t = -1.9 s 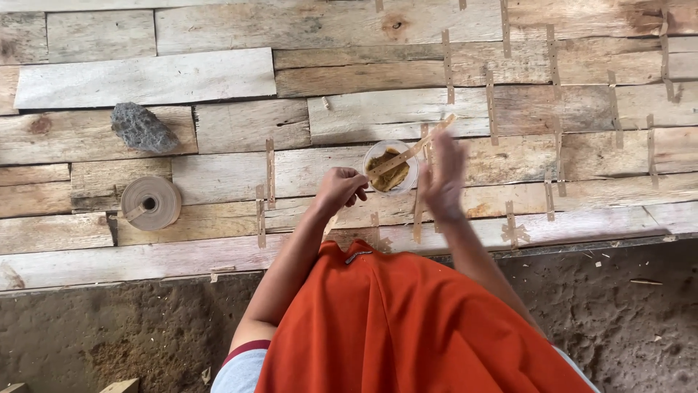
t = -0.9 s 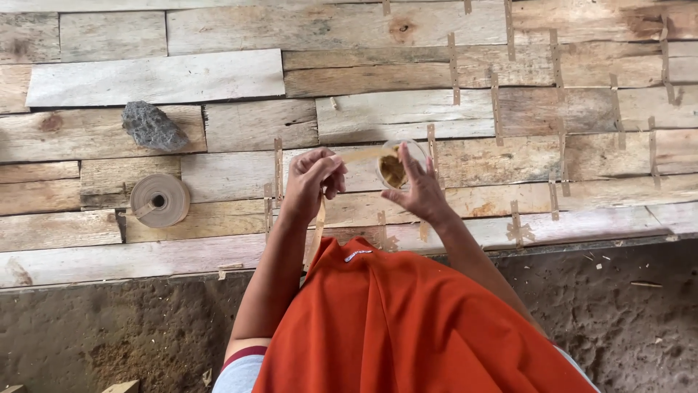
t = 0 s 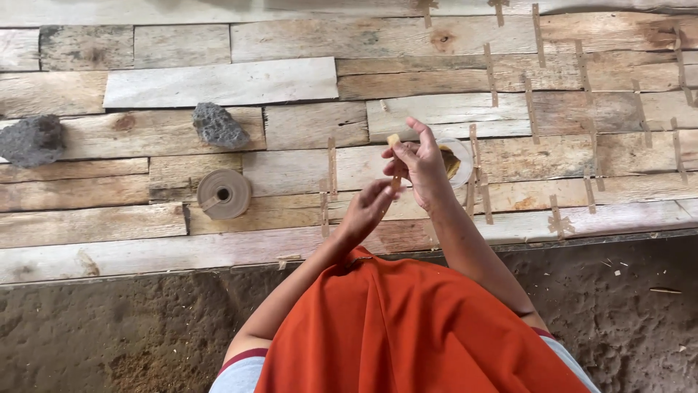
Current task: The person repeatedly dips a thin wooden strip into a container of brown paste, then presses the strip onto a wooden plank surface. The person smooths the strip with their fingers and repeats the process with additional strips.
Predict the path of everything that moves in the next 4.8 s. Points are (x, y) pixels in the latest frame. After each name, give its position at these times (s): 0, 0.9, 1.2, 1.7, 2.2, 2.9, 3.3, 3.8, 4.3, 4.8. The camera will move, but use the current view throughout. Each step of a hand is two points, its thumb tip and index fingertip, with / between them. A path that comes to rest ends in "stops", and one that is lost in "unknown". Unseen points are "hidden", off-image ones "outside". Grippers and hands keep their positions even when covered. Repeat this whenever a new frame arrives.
thin perforated brown strip: (397, 175) (343, 66) (339, 106) (335, 109) (336, 104) (337, 105) (339, 100) (342, 101) stops
left hand: (394, 188)/(400, 180) (334, 19)/(335, 15) (329, 41)/(330, 42) (325, 63)/(326, 60) (325, 58)/(323, 56) (325, 59)/(324, 56) (331, 52)/(329, 51) (335, 53)/(332, 47) (332, 60)/(330, 55) (333, 61)/(323, 41)
right hand: (396, 143)/(411, 121) (352, 109)/(370, 80) (345, 125)/(353, 106) (338, 117)/(343, 105) (340, 116)/(346, 103) (342, 118)/(348, 104) (343, 117)/(349, 106) (346, 114)/(352, 107) (345, 118)/(351, 109) (344, 120)/(349, 112)

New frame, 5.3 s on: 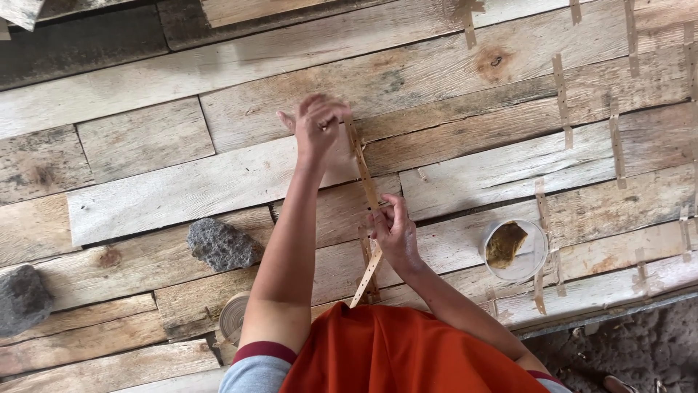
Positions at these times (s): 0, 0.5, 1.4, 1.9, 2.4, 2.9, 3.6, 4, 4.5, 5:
thin perforated brown strip: (369, 190) (370, 195) (368, 199) (369, 201) (369, 205) (370, 211) (352, 268) (367, 250) (444, 194) (348, 179)
left hand: (337, 116)/(346, 114) (355, 137)/(354, 116) (363, 155)/(359, 114) (367, 163)/(363, 136) (372, 179)/(362, 136) (374, 198)/(362, 137) (370, 192)/(361, 138) (371, 199)/(356, 135) (376, 192)/(354, 131) (374, 196)/(346, 128)
right hand: (378, 212)/(381, 198) (375, 214)/(379, 201) (372, 214)/(377, 201) (372, 214)/(378, 202) (372, 215)/(378, 203) (373, 213)/(378, 201) (346, 223)/(348, 208) (368, 198)/(385, 180) (532, 58)/(566, 40) (345, 131)/(379, 78)

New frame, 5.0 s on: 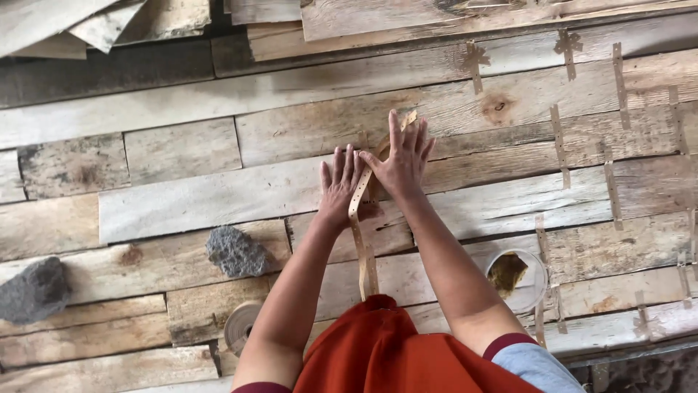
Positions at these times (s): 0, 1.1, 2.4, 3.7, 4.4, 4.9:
thin perforated brown strip: (358, 199) (382, 230) (385, 259) (522, 299) (521, 300) (525, 296)
left hand: (380, 217)/(360, 153) (379, 219)/(361, 153) (420, 236)/(419, 199) (525, 321)/(529, 319) (520, 329)/(516, 303) (506, 333)/(501, 317)
right hand: (358, 156)/(392, 111) (377, 194)/(390, 136) (437, 234)/(462, 193) (533, 295)/(522, 289) (518, 297)/(537, 257) (546, 277)/(572, 241)

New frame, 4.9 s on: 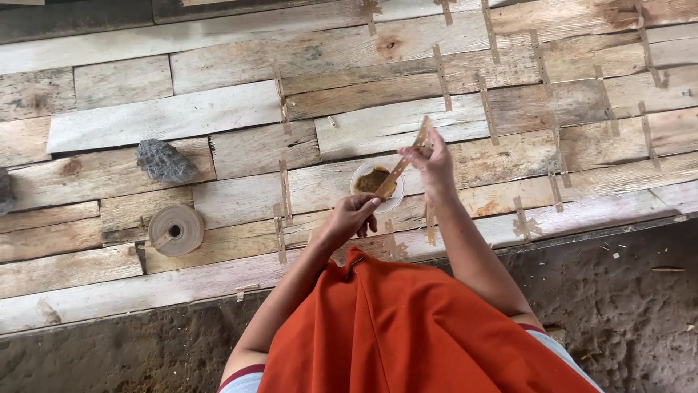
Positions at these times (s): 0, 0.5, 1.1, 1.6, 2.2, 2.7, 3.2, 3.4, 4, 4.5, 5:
thin perforated brown strip: (395, 172) (384, 171) (389, 164) (341, 182) (306, 184) (306, 211) (292, 179) (286, 166) (307, 163) (317, 147) (318, 147)
left hand: (377, 200)/(381, 197) (352, 202)/(356, 211) (355, 194)/(360, 203) (322, 177)/(333, 190) (300, 191)/(315, 193) (295, 194)/(323, 182) (265, 137)/(281, 129) (274, 136)/(291, 126) (295, 130)/(295, 125) (311, 111)/(307, 109) (312, 113)/(307, 109)
right hand: (404, 149)/(433, 129) (452, 134)/(465, 128) (357, 211)/(360, 181) (352, 210)/(365, 170) (357, 175)/(358, 162) (307, 183)/(317, 139) (318, 204)/(327, 188) (314, 178)/(332, 153) (318, 183)/(328, 165) (323, 170)/(333, 158) (326, 172)/(332, 160)

